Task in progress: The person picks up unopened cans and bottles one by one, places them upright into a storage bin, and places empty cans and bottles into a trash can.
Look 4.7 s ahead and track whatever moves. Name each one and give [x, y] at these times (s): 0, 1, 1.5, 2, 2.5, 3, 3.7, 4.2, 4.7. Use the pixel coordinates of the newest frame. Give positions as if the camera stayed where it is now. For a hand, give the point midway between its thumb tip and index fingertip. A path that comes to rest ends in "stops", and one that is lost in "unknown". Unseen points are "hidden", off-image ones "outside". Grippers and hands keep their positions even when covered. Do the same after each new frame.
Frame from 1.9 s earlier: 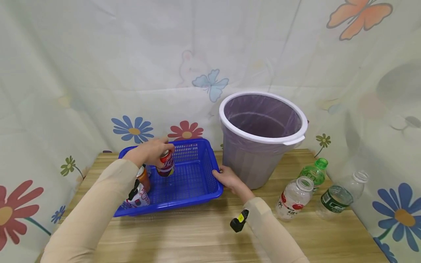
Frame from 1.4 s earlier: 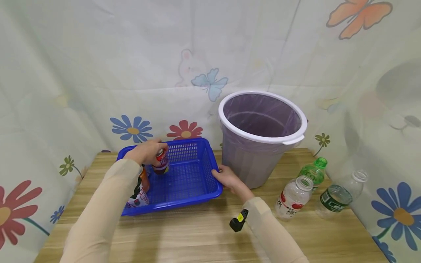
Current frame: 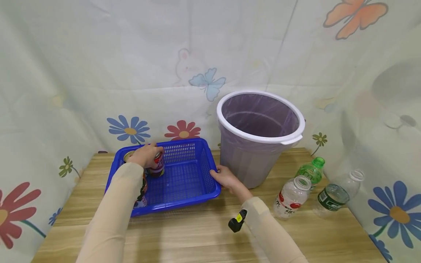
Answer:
red soda can: [156, 164] [155, 165] [155, 167] [152, 169] [150, 170] stops
left hand: [166, 159] [166, 158] [165, 159] [166, 157] [167, 156] [176, 152] [188, 142] [198, 134] [210, 124]
right hand: [213, 171] [214, 171] [213, 171] [214, 171] [216, 170] [218, 168] [221, 174] [229, 179] [239, 180]

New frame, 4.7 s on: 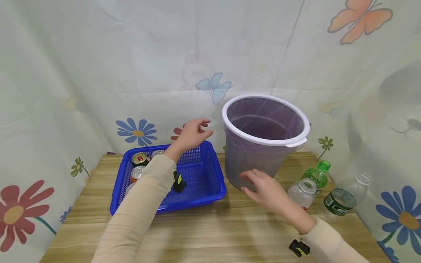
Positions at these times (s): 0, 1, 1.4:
left hand: [215, 127] [227, 116] [229, 117]
right hand: [244, 181] [282, 176] [303, 173]

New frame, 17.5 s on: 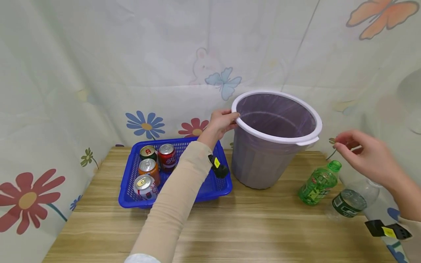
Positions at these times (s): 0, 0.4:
right hand: [334, 144] [350, 147]

